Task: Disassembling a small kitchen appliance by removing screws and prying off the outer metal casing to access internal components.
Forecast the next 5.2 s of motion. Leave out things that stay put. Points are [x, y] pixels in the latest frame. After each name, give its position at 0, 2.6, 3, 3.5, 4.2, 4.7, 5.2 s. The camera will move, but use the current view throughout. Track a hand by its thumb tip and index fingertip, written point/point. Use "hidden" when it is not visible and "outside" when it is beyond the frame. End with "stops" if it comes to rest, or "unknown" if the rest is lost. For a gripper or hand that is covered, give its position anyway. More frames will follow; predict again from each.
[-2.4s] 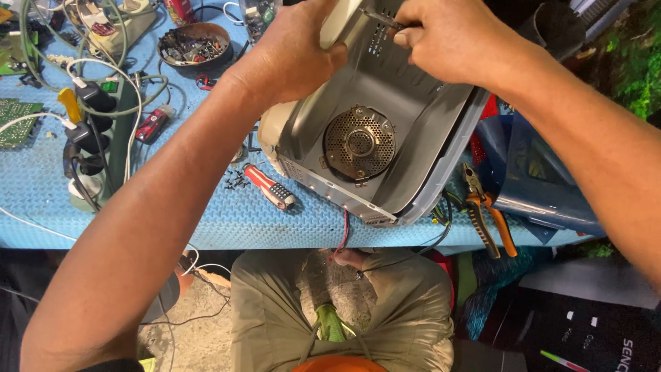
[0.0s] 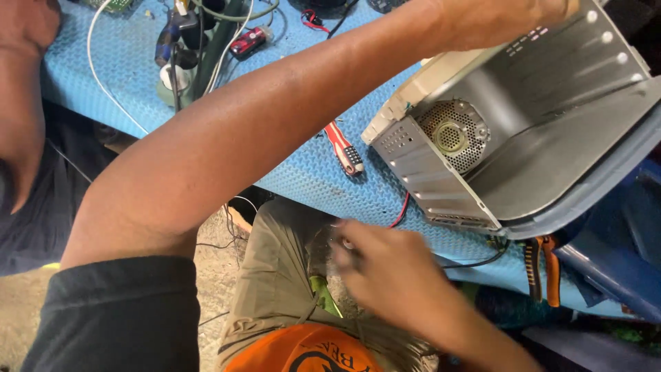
air fryer body with cream top: [511, 119] [482, 104] stops
flag-patterned screwdriver handle: [344, 149] [344, 149] [344, 149] [344, 149] [314, 248] [341, 300] [355, 319]
metal screwdriver shaft: [339, 240] hidden hidden [346, 297] [371, 316] [440, 313] [391, 312]
left hand: [323, 87]/[325, 74] [340, 225]/[348, 202] [318, 168]/[346, 146] [315, 178]/[329, 155] [281, 257]/[267, 224] [303, 289]/[306, 266] [311, 302]/[316, 282]
right hand: [374, 224]/[375, 217] [342, 298]/[343, 296] [345, 304]/[346, 300] [353, 307]/[349, 296] [372, 314]/[368, 301] [449, 320]/[459, 307] [405, 327]/[398, 305]

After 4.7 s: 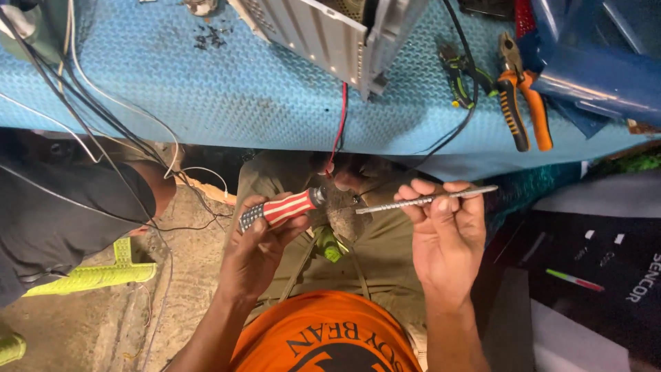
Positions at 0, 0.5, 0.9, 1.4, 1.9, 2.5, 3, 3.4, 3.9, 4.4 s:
air fryer body with cream top: [330, 31] [330, 31] [330, 31] [330, 31] [330, 31] [330, 31] [330, 31] outside outside outside
flag-patterned screwdriver handle: [281, 210] [301, 225] [307, 250] [311, 264] [314, 268] [338, 254] [489, 188] [577, 85] [554, 121] [429, 163]
metal screwdriver shaft: [427, 199] [371, 218] [361, 255] [366, 264] [371, 271] [417, 252] [582, 81] outside outside [575, 99]
left hand: [263, 224]/[262, 200] [275, 235]/[278, 213] [293, 261]/[288, 238] [303, 269]/[301, 251] [303, 263]/[310, 245] [322, 252]/[330, 234] [222, 4]/outside outside outside outside
right hand: [439, 203]/[447, 185] [394, 230]/[375, 206] [378, 263]/[367, 243] [355, 277]/[348, 254] [372, 271]/[369, 247] [379, 258]/[369, 226] [509, 100]/[526, 56] outside outside [494, 77]/[505, 80]

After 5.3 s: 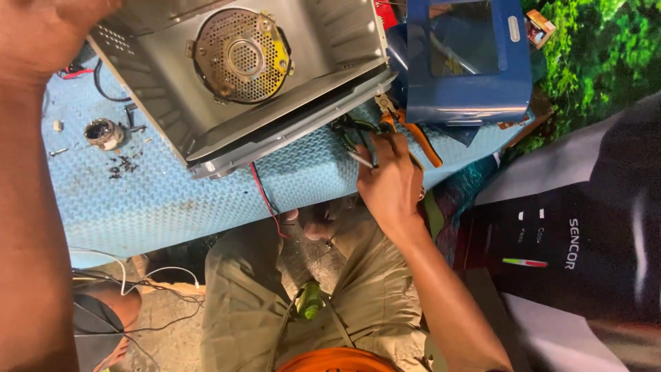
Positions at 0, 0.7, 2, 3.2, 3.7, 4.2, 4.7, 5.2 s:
air fryer body with cream top: hidden [231, 74] [224, 101] [236, 133] [239, 112] [235, 95] [234, 82] [210, 75]
flag-patterned screwdriver handle: hidden hidden hidden [348, 251] [312, 249] [296, 243] [282, 234] [286, 242]
metal screwdriver shaft: [360, 159] [357, 141] hidden [375, 198] [346, 213] [328, 215] [315, 204] [329, 218]
right hand: [365, 155]/[371, 138] [368, 150]/[373, 140] [358, 165]/[362, 144] [332, 217]/[340, 159] [301, 218]/[330, 163] [286, 214]/[333, 158] [279, 206]/[328, 151] [270, 206]/[326, 152]

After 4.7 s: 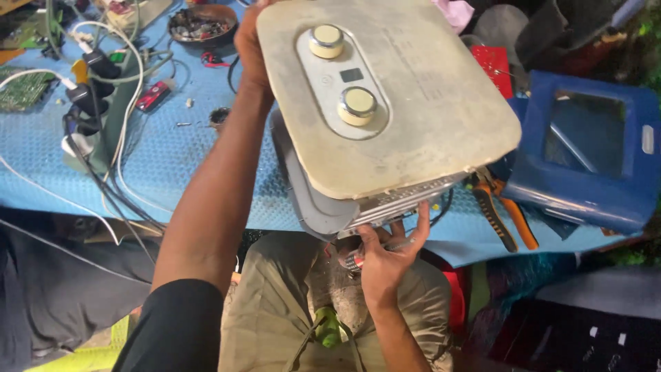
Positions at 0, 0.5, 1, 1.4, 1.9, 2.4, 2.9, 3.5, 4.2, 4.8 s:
air fryer body with cream top: [382, 119] [370, 108] [369, 115] [369, 115] [369, 115] [364, 102] [363, 100] [371, 113] [369, 125] [362, 135]
flag-patterned screwdriver handle: [353, 260] [353, 268] [376, 329] [356, 363] [443, 301] [450, 240] [435, 233] [405, 258] [520, 243] [526, 231]
metal screwdriver shaft: [395, 246] [400, 264] [404, 281] [365, 326] [416, 244] [371, 190] [369, 190] [383, 202] [470, 191] [446, 193]
left hand: [279, 20]/[279, 2] [261, 5]/outside [217, 45]/[218, 11] [320, 190]/[330, 137] [307, 190]/[268, 128] [348, 195]/[349, 160] [350, 188]/[360, 183] [346, 188]/[355, 175] [384, 194]/[382, 201] [389, 197]/[384, 171]
right hand: [361, 233]/[426, 204] [352, 230]/[423, 203] [373, 280]/[390, 247] [348, 366]/[354, 330] [418, 304]/[426, 252] [429, 249]/[405, 200] [432, 263]/[400, 195] [406, 261]/[402, 217] [535, 242]/[510, 203] [516, 247]/[491, 202]

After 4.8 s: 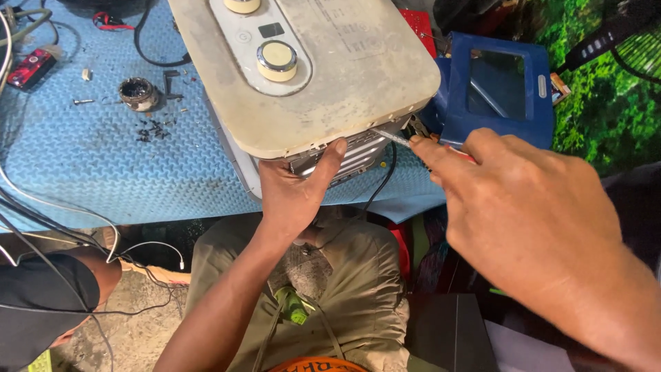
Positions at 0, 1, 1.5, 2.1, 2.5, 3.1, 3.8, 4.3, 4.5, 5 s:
air fryer body with cream top: [305, 88] [315, 94] [315, 91] [304, 90] [305, 98] [307, 96] [317, 94] [321, 82] [316, 87] [315, 86]
flag-patterned screwdriver handle: [462, 158] [479, 171] [486, 176] [487, 164] [497, 170] [467, 177] [438, 184] [419, 204] [414, 205] [403, 209]
metal screwdriver shaft: [393, 137] [387, 163] [447, 132] [441, 130] [437, 132] [432, 130] [425, 138] [385, 160] [380, 154] [390, 148]
left hand: [339, 151]/[329, 126] [332, 155]/[312, 126] [334, 158]/[316, 129] [333, 164]/[316, 133] [333, 173]/[325, 152] [327, 175]/[322, 166] [327, 176]/[316, 174] [315, 163]/[307, 201] [314, 164]/[318, 186] [320, 161]/[316, 191]
right hand: [456, 174]/[431, 139] [411, 211]/[409, 174] [487, 170]/[472, 140] [490, 167]/[470, 126] [491, 184]/[466, 135] [462, 178]/[450, 139] [431, 187]/[435, 151] [425, 214]/[411, 172] [437, 202]/[411, 164] [450, 191]/[423, 161]

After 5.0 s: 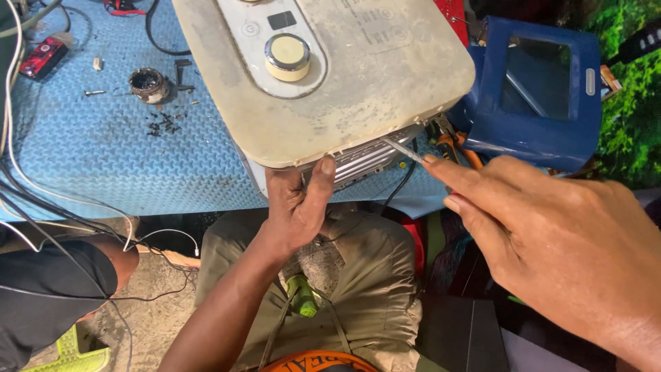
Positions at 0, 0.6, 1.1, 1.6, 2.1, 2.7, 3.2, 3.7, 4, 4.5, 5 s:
air fryer body with cream top: [322, 83] [314, 83] [304, 70] [271, 54] [271, 61] [305, 71] [312, 74] [315, 77] [314, 79] [324, 94] [309, 81]
flag-patterned screwdriver handle: [416, 218] [403, 221] [401, 263] [406, 269] [410, 268] [461, 247] [500, 231] [510, 220] [506, 208] [463, 203] [444, 245]
metal screwdriver shaft: [405, 151] [382, 168] [378, 211] [386, 226] [386, 220] [417, 194] [431, 181] [434, 175] [435, 172] [428, 173] [409, 183]
left hand: [327, 164]/[322, 194] [312, 161]/[322, 183] [264, 159]/[272, 186] [181, 95]/[180, 78] [162, 83]/[185, 64] [226, 102]/[207, 67] [240, 101]/[238, 84] [252, 97]/[245, 83] [259, 92]/[249, 88] [264, 92]/[255, 90] [244, 82]/[238, 89]
right hand: [470, 204]/[441, 167] [392, 224]/[394, 181] [383, 257]/[390, 225] [396, 269]/[397, 241] [396, 265]/[401, 236] [447, 247]/[450, 209] [483, 231]/[482, 194] [494, 223]/[480, 190] [502, 207]/[485, 173] [478, 221]/[483, 180] [421, 244]/[437, 206]

